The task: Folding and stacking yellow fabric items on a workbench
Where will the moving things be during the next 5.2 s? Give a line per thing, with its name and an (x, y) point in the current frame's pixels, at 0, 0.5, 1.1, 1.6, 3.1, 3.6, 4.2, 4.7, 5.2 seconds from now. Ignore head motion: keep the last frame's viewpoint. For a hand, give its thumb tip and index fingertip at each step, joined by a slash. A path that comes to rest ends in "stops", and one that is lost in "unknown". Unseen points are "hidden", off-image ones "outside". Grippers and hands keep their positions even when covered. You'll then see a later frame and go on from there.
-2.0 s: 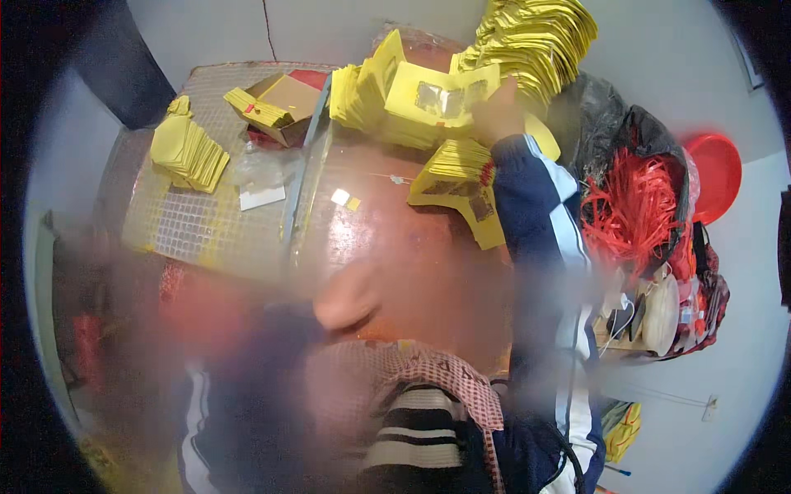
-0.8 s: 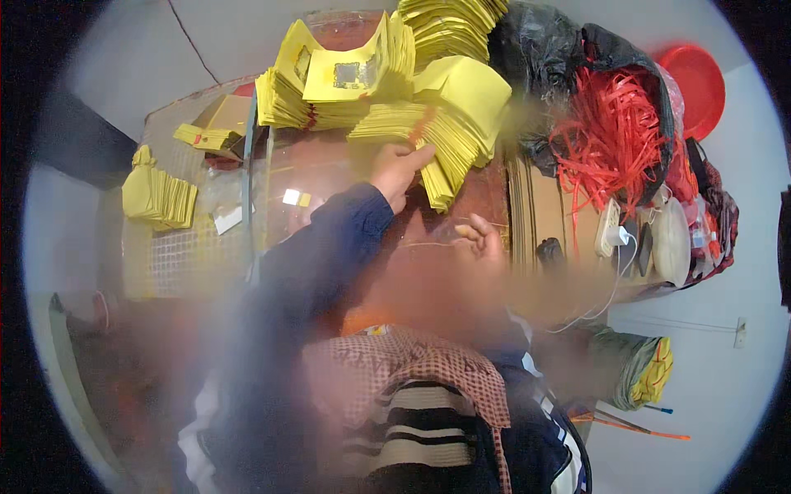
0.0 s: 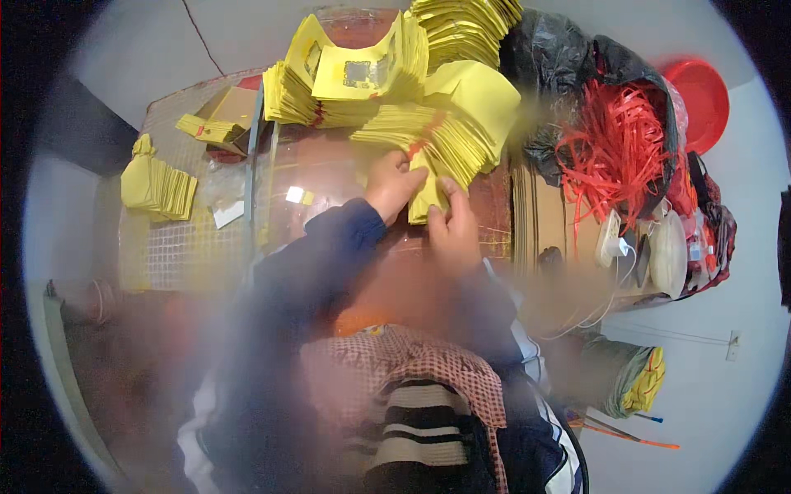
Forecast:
bundle of yellow foil-printed sheets: (420, 175) (372, 216) (371, 230) (379, 228) (356, 248) (394, 260) (397, 266) stops
left hand: (425, 169)/(421, 163) (371, 220)/(375, 201) (371, 232)/(374, 214) (375, 229)/(377, 211) (348, 272)/(351, 241) (373, 271)/(383, 257) (384, 280)/(389, 272) (378, 332)/(381, 299) (376, 331)/(375, 327)
right hand: (434, 210)/(445, 182) (434, 224)/(453, 187) (420, 253)/(422, 236) (417, 259)/(427, 241) (475, 189)/(492, 172) (407, 227)/(414, 203) (416, 247)/(414, 230) (416, 253)/(430, 227) (410, 258)/(428, 229)

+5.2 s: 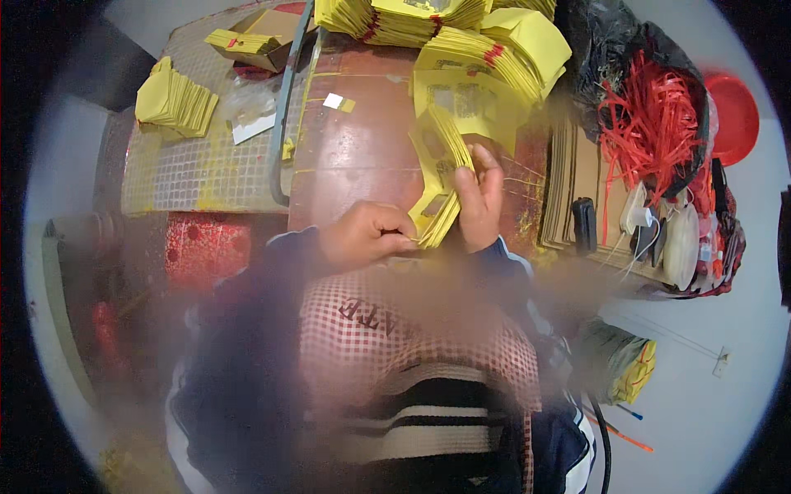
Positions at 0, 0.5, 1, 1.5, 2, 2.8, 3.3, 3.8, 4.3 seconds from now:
bundle of yellow foil-printed sheets: (445, 183) (447, 181) (451, 187) (505, 203) (491, 190) (419, 166) (407, 107) outside outside
single yellow foil-printed sheet: (465, 103) (465, 103) (465, 103) (465, 103) (465, 103) (465, 103) (465, 103) (465, 103) (462, 120)
left hand: (408, 246)/(407, 242) (392, 238)/(395, 233) (373, 219)/(371, 212) (377, 161)/(373, 152) (438, 266)/(459, 227) (380, 194)/(383, 177) (344, 123)/(341, 107) outside (424, 138)/(432, 119)
right hand: (456, 172)/(474, 149) (434, 196)/(477, 147) (462, 190)/(488, 148) (532, 214)/(538, 184) (512, 216)/(515, 186) (446, 221)/(454, 205) (447, 216)/(476, 180) (491, 204)/(515, 182) (493, 163)/(506, 153)

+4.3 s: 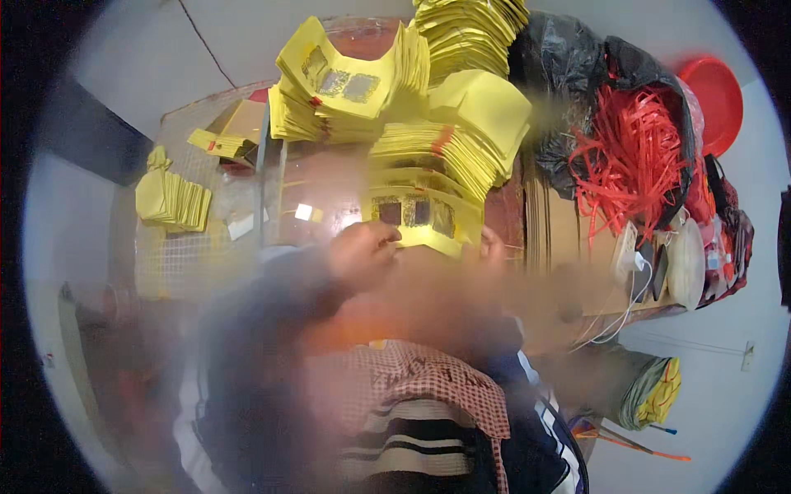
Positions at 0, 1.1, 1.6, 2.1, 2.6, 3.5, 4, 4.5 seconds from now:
bundle of yellow foil-printed sheets: hidden (444, 179) (445, 176) (421, 181) (406, 249) (392, 250) (331, 80) (364, 82)
left hand: (388, 242)/(395, 221) (445, 170)/(445, 179) (459, 157)/(454, 173) (434, 188)/(429, 180) (390, 286)/(401, 272) (357, 263)/(360, 246) (256, 109)/(242, 81) (331, 112)/(349, 89)
right hand: (466, 246)/(479, 231) (455, 246)/(482, 224) (460, 249)/(487, 223) (451, 212)/(458, 187) (449, 253)/(458, 228) (430, 281)/(446, 249) (420, 97)/(469, 44) (420, 69)/(442, 29)

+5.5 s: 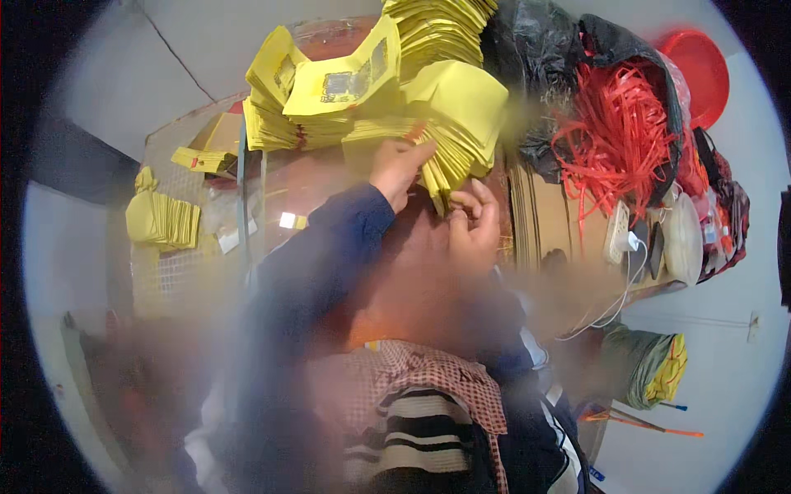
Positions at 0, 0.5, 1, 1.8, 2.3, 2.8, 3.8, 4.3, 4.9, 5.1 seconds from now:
bundle of yellow foil-printed sheets: (423, 154) (422, 159) (426, 166) (378, 212) (387, 244) (379, 235) (322, 69) (308, 79) stops
bundle of yellow foil-printed sheets: hidden hidden hidden (413, 150) (413, 150) (413, 150) (413, 150) (407, 167) (390, 220) (392, 254)
left hand: (434, 142)/(434, 154) (429, 146)/(417, 152) (429, 151)/(419, 151) (370, 275)/(376, 251) (340, 249)/(335, 224) (347, 272)/(344, 257) (337, 119)/(336, 97) (411, 183)/(411, 166) (389, 279)/(394, 253) (390, 293)/(400, 271)
right hand: (461, 212)/(477, 182) (452, 208)/(476, 180) (440, 212)/(456, 187) (440, 225)/(453, 195) (423, 258)/(441, 220) (416, 279)/(425, 246) (468, 220)/(487, 198) (414, 217)/(437, 181) (422, 274)/(435, 228) (442, 270)/(461, 237)

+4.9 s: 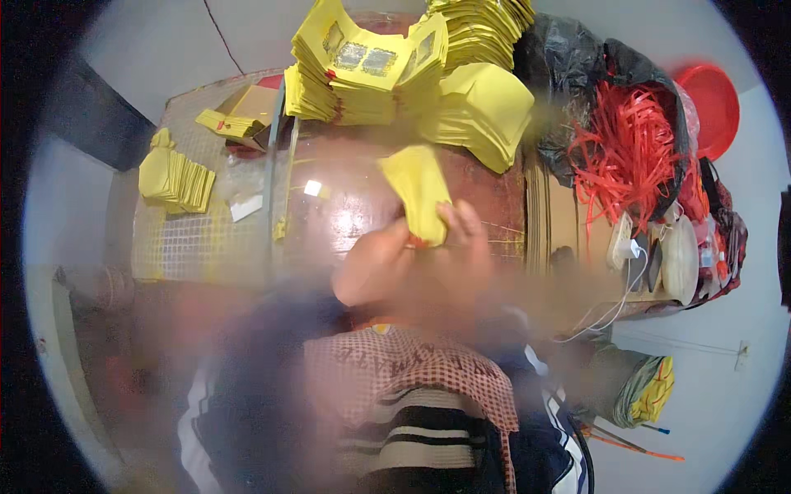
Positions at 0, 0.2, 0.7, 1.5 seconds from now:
bundle of yellow foil-printed sheets: (418, 195) (413, 230) (418, 232) (418, 205)
left hand: (411, 250)/(418, 227) (408, 267)/(420, 246) (374, 240)/(374, 215) (376, 202)/(375, 191)
right hand: (446, 247)/(461, 206) (461, 249)/(479, 223) (447, 265)/(465, 229) (456, 225)/(479, 193)

